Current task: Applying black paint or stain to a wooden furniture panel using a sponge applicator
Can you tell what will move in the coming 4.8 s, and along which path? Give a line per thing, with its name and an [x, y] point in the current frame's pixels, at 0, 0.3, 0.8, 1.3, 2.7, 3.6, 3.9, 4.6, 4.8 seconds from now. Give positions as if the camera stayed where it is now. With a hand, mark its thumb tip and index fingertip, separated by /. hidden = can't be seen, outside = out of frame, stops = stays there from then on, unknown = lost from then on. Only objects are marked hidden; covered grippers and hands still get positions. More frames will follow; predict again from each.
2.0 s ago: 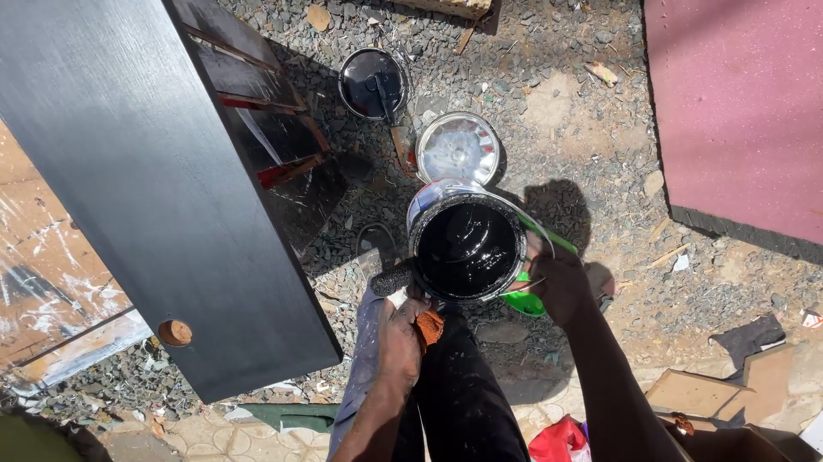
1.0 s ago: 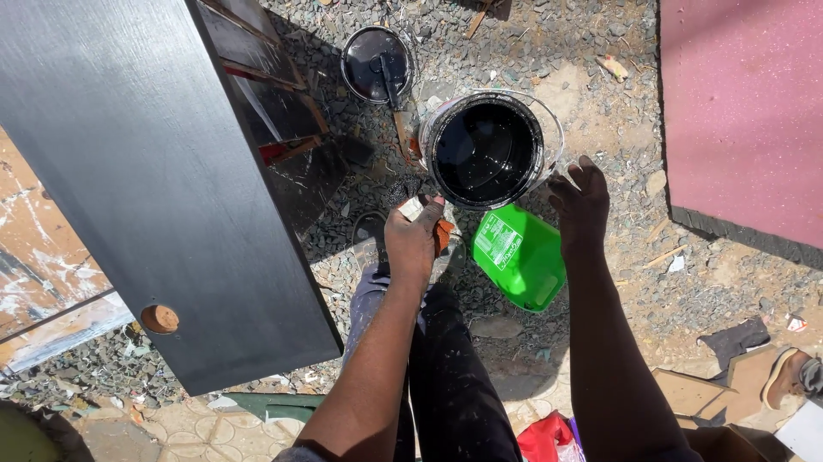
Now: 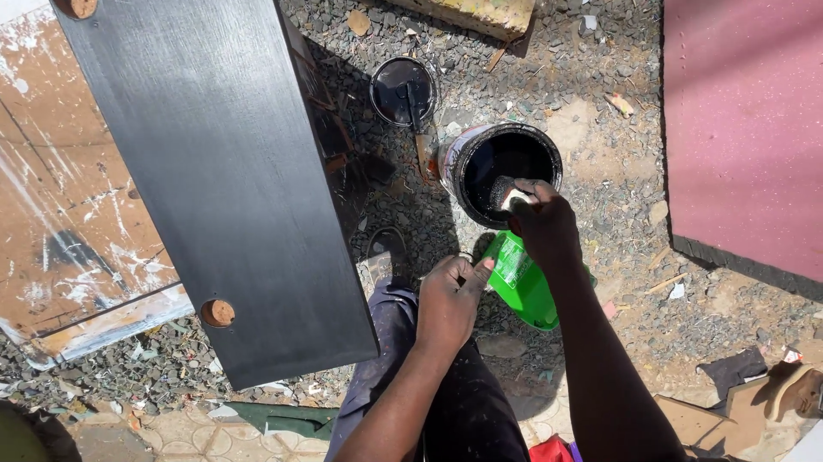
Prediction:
sponge applicator with orange rag: [513, 198] [500, 172] [493, 171] [484, 190] [493, 212] [522, 218] [488, 286] [365, 183] [402, 296]
black wooden panel with two holes: [212, 173] [212, 173] [212, 173] [212, 173] [212, 173] [212, 173] [212, 173] [264, 207] [264, 200]
left hand: [487, 261]/[475, 294] [480, 248]/[473, 236] [469, 233]/[458, 221] [458, 214]/[453, 205] [438, 212]/[451, 204] [471, 251]/[469, 258] [414, 280]/[425, 341] [229, 110]/[233, 209] [232, 104]/[234, 203]
right hand: [510, 206]/[515, 189] [499, 173]/[507, 161] [497, 174]/[495, 177] [486, 185]/[482, 180] [503, 209]/[501, 199] [529, 208]/[518, 211] [508, 275]/[497, 259] [358, 174]/[368, 159] [391, 298]/[395, 286]

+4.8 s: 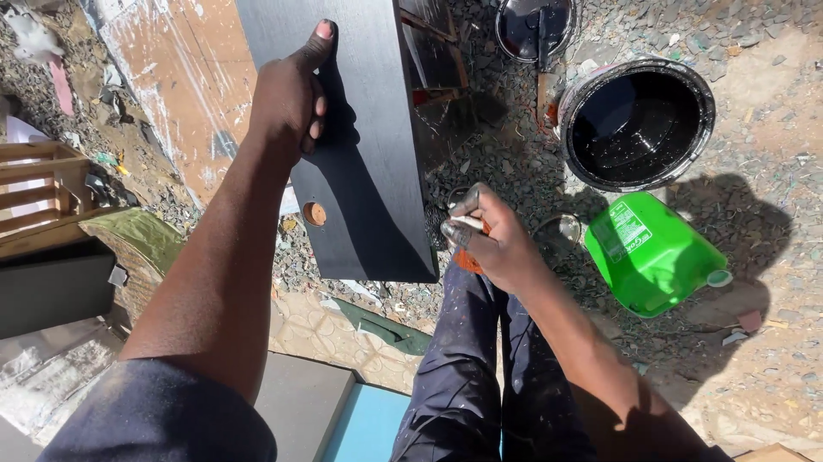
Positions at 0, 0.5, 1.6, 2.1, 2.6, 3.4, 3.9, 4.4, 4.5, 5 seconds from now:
sponge applicator with orange rag: [463, 231] [447, 237] [462, 203] outside outside outside [399, 180] [482, 317] [479, 292] [448, 268]
black wooden panel with two holes: [350, 118] [336, 79] [321, 33] [319, 25] [329, 35] [339, 37] [317, 40] [358, 107] [360, 105] [331, 75]
left hand: [324, 20]/[317, 114] [326, 14]/[318, 110] outside/[289, 97] outside/[289, 91] outside/[310, 99] outside/[307, 104] outside/[282, 104] [297, 61]/[308, 96] [301, 40]/[309, 99] [307, 4]/[312, 104]
right hand: [451, 231]/[458, 221] [456, 235]/[451, 222] [454, 190]/[489, 163] outside outside outside [398, 186]/[411, 187] [487, 311]/[490, 286] [483, 287]/[473, 272] [442, 244]/[421, 247]

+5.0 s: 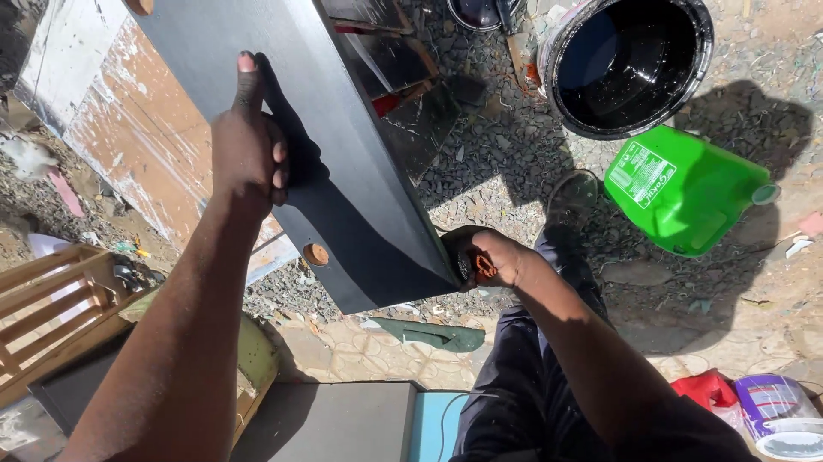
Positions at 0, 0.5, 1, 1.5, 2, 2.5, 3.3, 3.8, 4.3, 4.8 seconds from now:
sponge applicator with orange rag: [472, 266] [434, 89] [492, 269] [459, 129] [445, 121] [454, 107] outside [465, 155] [494, 218] [426, 84]
black wooden panel with two holes: [293, 115] [288, 106] [288, 109] [293, 108] [302, 100] [308, 87] [295, 81] [289, 86] [287, 89] [303, 87]
left hand: [241, 57]/[280, 156] [239, 47]/[280, 154] [251, 51]/[291, 159] [252, 50]/[295, 159] [242, 57]/[296, 159] [226, 51]/[283, 154] [237, 19]/[283, 137] [246, 28]/[294, 143] [268, 35]/[304, 151] [248, 7]/[292, 138]
right hand: [458, 244]/[438, 252] [436, 67]/[435, 53] [483, 263]/[481, 256] [463, 139]/[456, 124] [444, 117]/[429, 116] [451, 113]/[444, 106] outside [458, 135]/[457, 136] [501, 206]/[498, 194] [420, 78]/[412, 48]

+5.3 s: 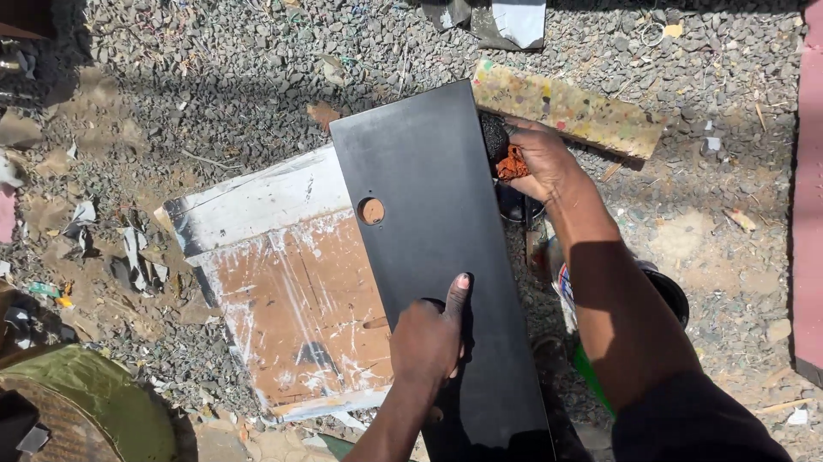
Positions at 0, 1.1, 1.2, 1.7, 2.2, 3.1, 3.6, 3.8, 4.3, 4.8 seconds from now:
sponge applicator with orange rag: [503, 150] [569, 374] [568, 392] [602, 396] [642, 386] [611, 285] [622, 318] [629, 328] [632, 320] [517, 276]
black wooden panel with two holes: [444, 276] [435, 284] [430, 295] [443, 302] [417, 287] [423, 377] [423, 377] [423, 377] [423, 377] [420, 305]
left hand: [462, 272]/[460, 351] [424, 335]/[420, 359] [409, 387]/[397, 393] [418, 435]/[410, 436] [348, 414]/[341, 411] [606, 378]/[604, 368] [592, 366]/[593, 356] [594, 371]/[590, 352] [611, 377]/[617, 371] [362, 301]/[274, 294]
right hand: [508, 144]/[502, 119] [573, 353]/[568, 336] [573, 371]/[564, 355] [595, 377]/[586, 351] [648, 384]/[645, 366] [614, 287]/[614, 283] [634, 309]/[625, 293] [630, 317]/[627, 311] [636, 312]/[622, 301] [514, 277]/[517, 247]

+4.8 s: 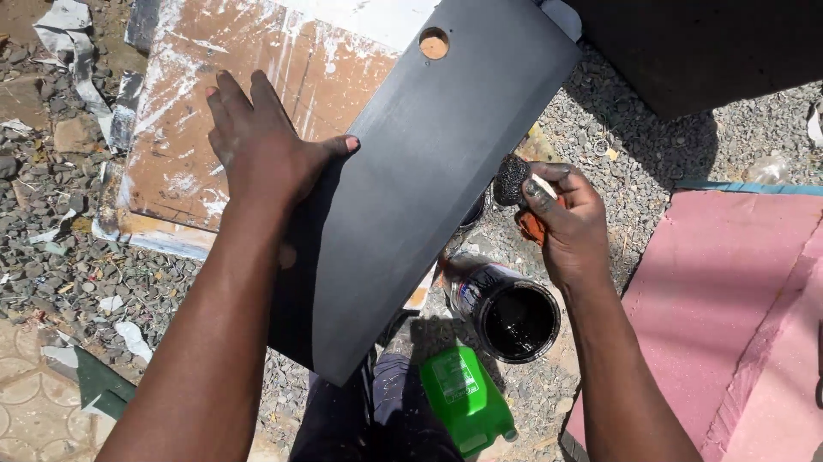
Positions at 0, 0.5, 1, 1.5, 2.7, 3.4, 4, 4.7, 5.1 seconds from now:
sponge applicator with orange rag: [526, 195] [463, 192] [421, 250] [587, 2] [519, 77] [303, 397] [526, 344] [499, 304] [500, 325]
black wooden panel with two holes: [409, 186] [405, 170] [409, 170] [413, 169] [411, 166] [414, 164] [330, 224] stops
left hand: [356, 145]/[254, 75] [361, 145]/[248, 70] [361, 144]/[248, 73] [362, 144]/[250, 72] [361, 144]/[249, 68] [364, 142]/[249, 80] [469, 367]/[457, 376] [497, 350]/[487, 344] [474, 340]/[478, 343]
right hand: [528, 191]/[539, 171] [466, 206]/[475, 202] [423, 265]/[438, 280] outside [529, 73]/[532, 77] [310, 404]/[307, 403] [523, 348]/[532, 330] [502, 309]/[505, 302] [504, 326]/[502, 311]

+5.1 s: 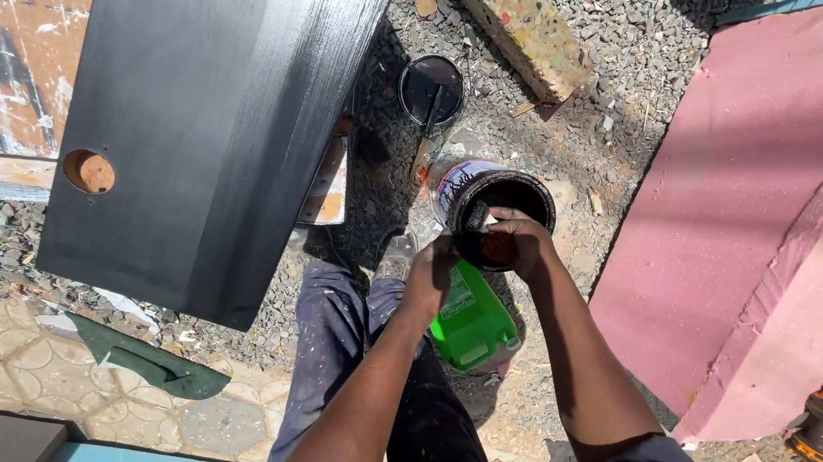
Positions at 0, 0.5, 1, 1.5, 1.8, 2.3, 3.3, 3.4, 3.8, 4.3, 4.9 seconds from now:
sponge applicator with orange rag: [489, 230] [491, 233] [474, 203] [251, 34] outside outside [115, 329] [122, 267] outside outside [180, 393]
black wooden panel with two holes: [212, 122] [212, 122] [212, 122] [273, 33] [276, 39] [279, 49] [260, 23] [252, 24] [229, 24] [230, 22] [221, 44]
left hand: [453, 251]/[461, 254] [453, 272]/[459, 273] [406, 338]/[410, 327] [113, 61]/outside [106, 51]/outside [73, 43]/outside [123, 33]/outside [132, 40]/outside [114, 57]/outside [132, 64]/outside outside
right hand: [492, 230]/[490, 213] [494, 224]/[497, 222] [481, 199]/[486, 167] [246, 27]/[265, 19] outside outside [107, 350]/[124, 355] [117, 277]/[157, 291] outside outside [200, 405]/[186, 375]

